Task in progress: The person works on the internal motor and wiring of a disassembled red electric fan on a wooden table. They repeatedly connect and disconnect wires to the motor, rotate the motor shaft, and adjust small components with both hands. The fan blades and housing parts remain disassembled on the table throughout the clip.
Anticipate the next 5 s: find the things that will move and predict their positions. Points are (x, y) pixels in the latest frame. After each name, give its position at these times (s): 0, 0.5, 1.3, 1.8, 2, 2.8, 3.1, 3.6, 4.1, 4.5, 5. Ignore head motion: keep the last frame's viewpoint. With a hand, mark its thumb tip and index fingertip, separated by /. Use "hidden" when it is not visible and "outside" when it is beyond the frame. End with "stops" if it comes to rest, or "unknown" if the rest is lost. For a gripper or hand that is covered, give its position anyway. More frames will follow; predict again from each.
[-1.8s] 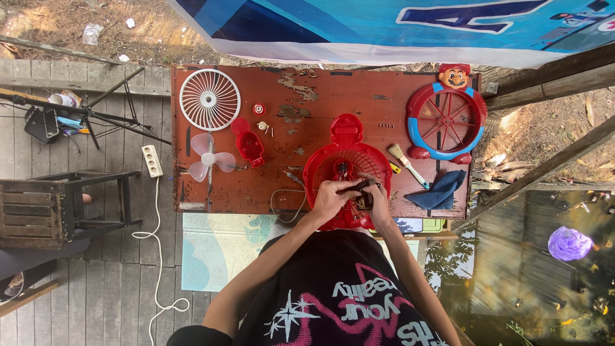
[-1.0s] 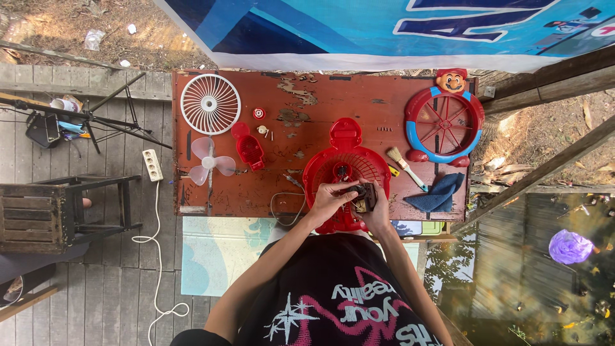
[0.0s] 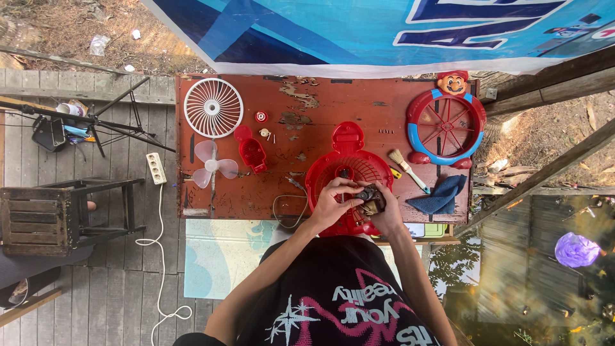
small black fan motor with wires: (370, 200) (369, 205) (361, 196) (361, 193) (363, 190) (361, 196) (366, 196) (382, 197) (372, 182) (360, 187) (347, 186)
left hand: (361, 203)/(361, 189) (362, 209)/(363, 193) (357, 201)/(357, 188) (357, 199)/(354, 185) (358, 196)/(347, 176) (356, 204)/(354, 182) (357, 214)/(349, 185) (318, 191)/(303, 179) (315, 176)/(294, 164) (355, 184)/(360, 186) (338, 180)/(346, 182)
right hand: (380, 183)/(362, 184) (373, 186)/(350, 187) (373, 189)/(364, 184) (371, 184)/(363, 177) (374, 182)/(365, 175) (366, 191)/(365, 188) (370, 190)/(373, 189) (379, 192)/(388, 190) (366, 182)/(375, 178) (354, 188)/(366, 178) (350, 191)/(366, 174)

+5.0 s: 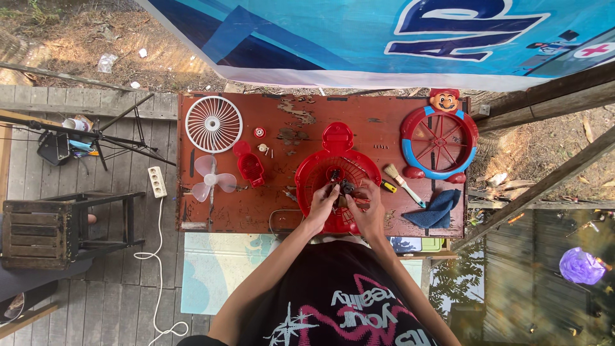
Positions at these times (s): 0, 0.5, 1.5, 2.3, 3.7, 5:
small black fan motor with wires: (345, 193) (345, 196) (340, 198) (344, 201) (332, 204) (331, 205)
left hand: (336, 187)/(344, 190) (336, 186)/(342, 197) (330, 186)/(343, 194) (339, 192)/(346, 197) (326, 193)/(334, 199) (327, 195)/(329, 197)
right hand: (347, 198)/(363, 181) (342, 202)/(349, 186) (346, 202)/(339, 183) (353, 200)/(350, 191) (409, 236)/(411, 234) (421, 228)/(429, 220)

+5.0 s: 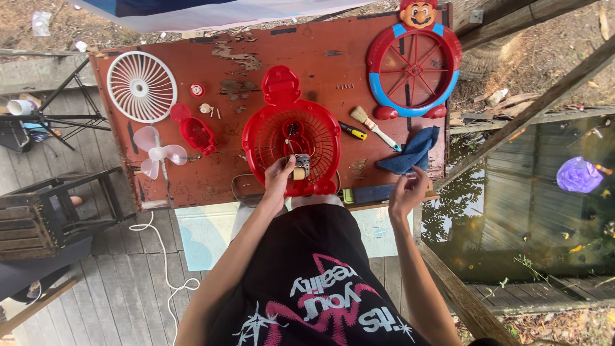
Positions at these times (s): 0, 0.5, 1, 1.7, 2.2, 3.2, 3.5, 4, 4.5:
small black fan motor with wires: (300, 166) (299, 168) (304, 162) (304, 165) (311, 172) (302, 175) (307, 163) stops
left hand: (292, 157)/(298, 157) (296, 158)/(301, 158) (292, 151)/(302, 154) (290, 149)/(315, 156) (302, 151)/(305, 147) (300, 150)/(302, 152) (305, 144)/(300, 146) (308, 140)/(298, 138) (297, 177)/(287, 147)
right hand: (405, 176)/(413, 167) (296, 182)/(293, 145) (310, 155)/(307, 144) (308, 155)/(302, 150) (314, 167)/(314, 158) (302, 171)/(305, 161) (310, 153)/(314, 150) stops

